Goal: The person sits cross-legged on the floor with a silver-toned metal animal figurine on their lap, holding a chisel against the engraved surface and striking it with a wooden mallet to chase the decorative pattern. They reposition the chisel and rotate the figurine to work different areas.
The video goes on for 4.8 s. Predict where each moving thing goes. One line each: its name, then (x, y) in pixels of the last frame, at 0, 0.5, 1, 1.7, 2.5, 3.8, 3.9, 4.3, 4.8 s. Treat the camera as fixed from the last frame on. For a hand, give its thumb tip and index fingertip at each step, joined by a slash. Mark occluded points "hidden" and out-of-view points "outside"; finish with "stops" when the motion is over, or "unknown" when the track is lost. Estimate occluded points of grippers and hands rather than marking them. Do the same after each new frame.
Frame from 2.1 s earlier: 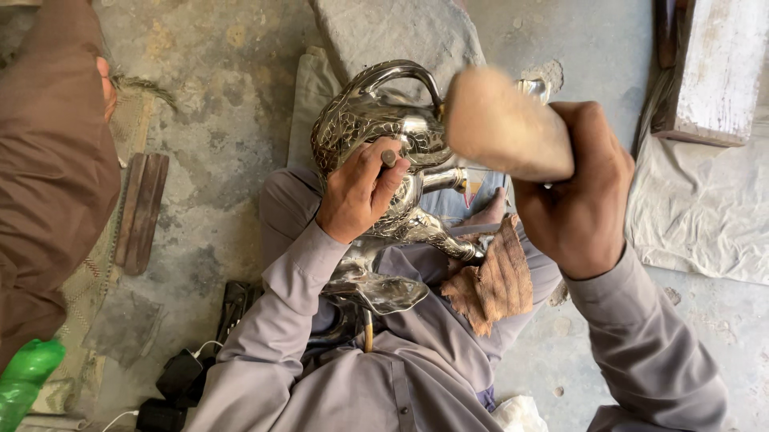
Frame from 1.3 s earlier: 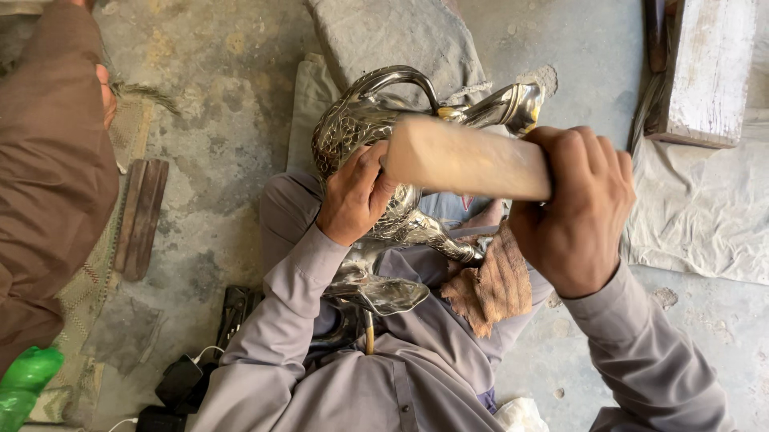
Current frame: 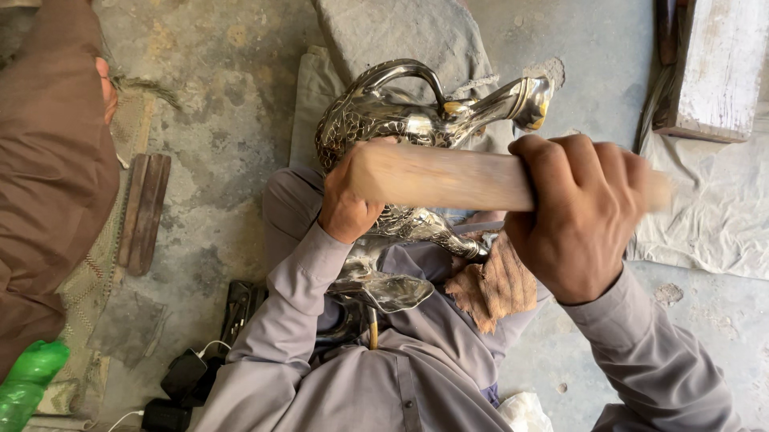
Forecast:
wooden mallet stick: (505, 181) (504, 153) (527, 149) (543, 88) (489, 70) (501, 154) (496, 147) (499, 158) (507, 138)
small metal chisel: hidden (359, 163) (381, 161) (374, 155) (365, 153) (365, 153) (365, 153) (369, 158) (342, 133)
left hand: (391, 172)/(384, 153) (382, 166)/(364, 151) (403, 167)/(386, 150) (392, 163)/(379, 150) (384, 161)/(370, 145) (384, 161)/(373, 158) (382, 160)/(371, 154) (384, 163)/(370, 163) (361, 146)/(355, 126)
right hand: (522, 167)/(523, 148) (528, 209)/(536, 135) (563, 164)/(542, 97) (515, 144)/(514, 94) (520, 115)/(504, 49) (531, 140)/(498, 110) (535, 152)/(516, 118) (531, 157)/(503, 124) (546, 147)/(520, 106)

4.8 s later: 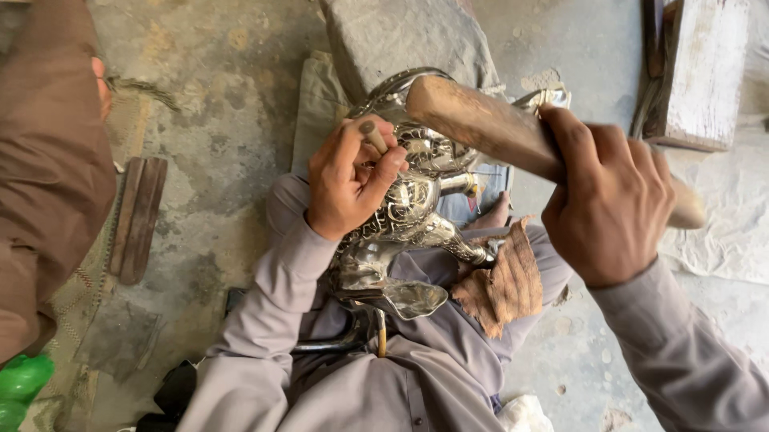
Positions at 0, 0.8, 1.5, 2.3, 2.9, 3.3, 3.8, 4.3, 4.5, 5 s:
wooden mallet stick: (541, 146) (546, 150) (544, 111) (547, 130) (553, 141) (541, 144) (554, 162) (553, 194) (572, 218) (570, 279)
small metal chisel: (376, 139) (412, 145) (407, 143) (406, 148) (403, 151) (404, 152) (404, 157) (347, 148) (310, 169) (325, 187)
left hand: (397, 153)/(389, 133) (422, 164)/(417, 135) (418, 161)/(408, 142) (417, 161)/(411, 141) (416, 161)/(406, 147) (414, 164)/(409, 143) (416, 166)/(411, 136) (370, 150)/(371, 136) (319, 167)/(310, 151) (332, 186)/(327, 176)
right hand: (579, 156)/(557, 116) (574, 155)/(548, 105) (578, 139)/(572, 81) (568, 142)/(550, 81) (579, 137)/(549, 97) (573, 162)/(546, 96) (580, 154)/(552, 113) (565, 209)/(579, 184) (539, 247)/(558, 243) (545, 273)/(544, 278)

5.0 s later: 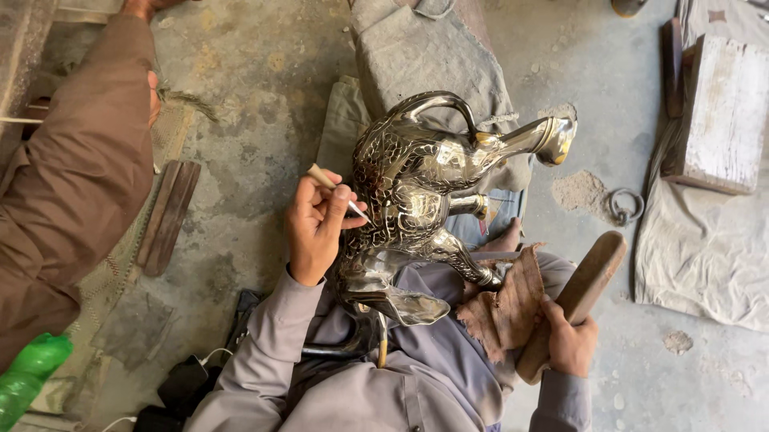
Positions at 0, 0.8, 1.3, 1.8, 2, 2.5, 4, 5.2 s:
wooden mallet stick: (573, 305) (567, 288) (545, 195) (492, 200) (462, 188) (510, 195) (539, 194) (492, 180)
small metal chisel: (338, 191) (381, 189) (377, 192) hidden hidden hidden (375, 177) hidden
left hand: (344, 190)/(340, 182) (402, 186)/(385, 174) (398, 192)/(386, 186) (404, 194)/(389, 188) (400, 194)/(385, 184) (396, 190)/(382, 175) (386, 184)/(381, 167) (399, 189)/(393, 163)
right hand: (548, 297)/(547, 302) (535, 292)/(558, 288) (547, 187)/(523, 138) (496, 198)/(451, 146) (481, 185)/(449, 142) (481, 179)/(454, 143) (541, 181)/(513, 149) (521, 183)/(493, 136)

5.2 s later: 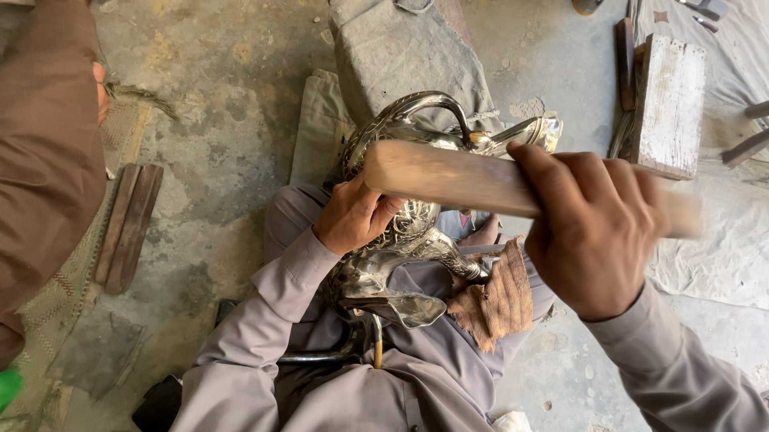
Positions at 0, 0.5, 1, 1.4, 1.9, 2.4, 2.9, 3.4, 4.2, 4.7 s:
wooden mallet stick: (523, 188) (528, 172) (521, 179) (541, 154) (549, 197) (513, 227) (557, 303) (562, 323) (558, 269) (565, 70)
small metal chisel: hidden (397, 180) (401, 180) (403, 178) (375, 177) (347, 177) (316, 242) (317, 264) (320, 168) (363, 120)
engraved silver elephant figurine: (400, 214) (400, 214) (400, 214) (400, 214) (400, 214) (400, 214) (400, 214) (400, 214) (394, 212) (385, 205)
left hand: (408, 194)/(401, 167) (407, 195)/(401, 166) (410, 194)/(410, 164) (408, 193)/(408, 164) (410, 190)/(410, 162) (364, 187)/(356, 169) (327, 241)/(316, 225) (345, 270)/(318, 241) (343, 185)/(325, 159) (375, 149)/(370, 116)
right hand: (548, 190)/(527, 146) (545, 195)/(530, 148) (545, 191)/(547, 142) (542, 187)/(540, 148) (553, 200)/(546, 141) (499, 259)/(515, 232) (533, 295)/(531, 287) (538, 310)/(538, 298) (525, 270)/(538, 259) (498, 159)/(515, 147)

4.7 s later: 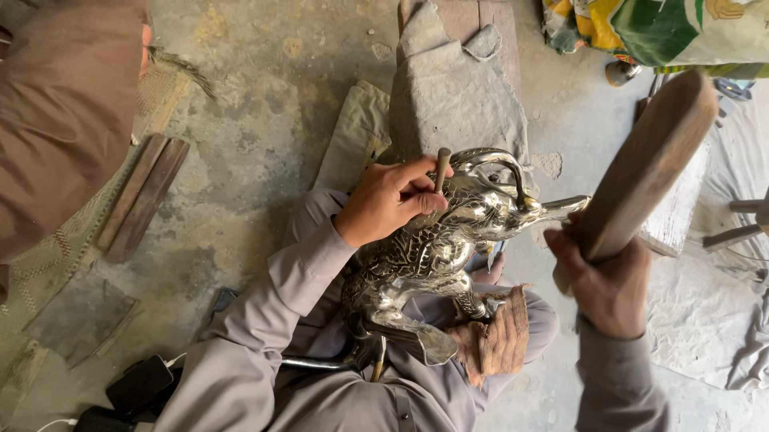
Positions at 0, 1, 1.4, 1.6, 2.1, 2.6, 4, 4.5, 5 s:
wooden mallet stick: (637, 178) (547, 82) (523, 150) (533, 104) (514, 130) (514, 147) (532, 158) (495, 139) (531, 170)
small metal chisel: (441, 174) (438, 169) (440, 177) (441, 172) (441, 174) (442, 178) (425, 185) (425, 181) (427, 188)
left hand: (445, 202)/(449, 172) (448, 198)/(440, 175) (448, 198)/(443, 175) (449, 200)/(445, 174) (448, 201)/(446, 175) (448, 204)/(445, 183) (440, 201)/(426, 190) stops
right hand: (555, 237)/(571, 228) (525, 132)/(564, 106) (544, 156)/(555, 148) (522, 160)/(558, 124) (524, 180)/(545, 150) (552, 176)/(561, 150) (548, 151)/(536, 129) (543, 172)/(538, 139) (552, 164)/(553, 154)

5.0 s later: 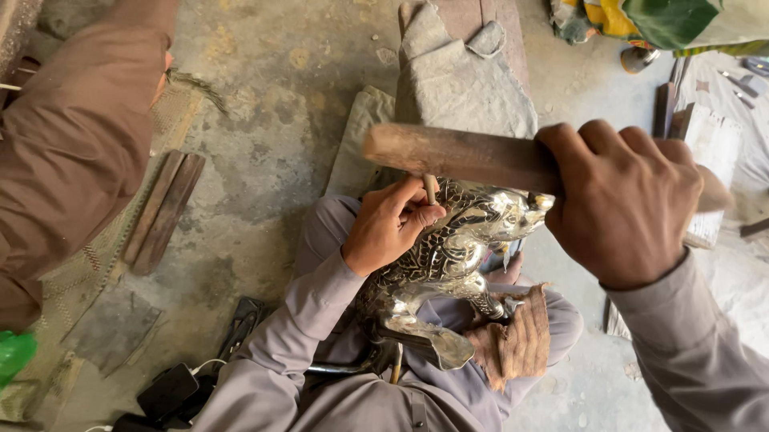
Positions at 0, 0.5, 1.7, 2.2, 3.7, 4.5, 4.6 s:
wooden mallet stick: (535, 167) (498, 144) (504, 174) (488, 167) (483, 178) (488, 188) (476, 157)
small metal chisel: (430, 191) (428, 190) (429, 202) (426, 201) (422, 206) (418, 210) (421, 202)
left hand: (444, 210)/(434, 192) (441, 215)/(432, 194) (439, 219)/(434, 197) (436, 221)/(427, 201) (430, 223)/(425, 202) (425, 224)/(414, 208) (424, 225)/(414, 210)
right hand: (557, 159)/(556, 149) (541, 167)/(545, 152) (541, 178)/(535, 163) (542, 181)/(525, 152) (528, 187)/(518, 170) (522, 186)/(521, 173) (501, 185)/(509, 157)

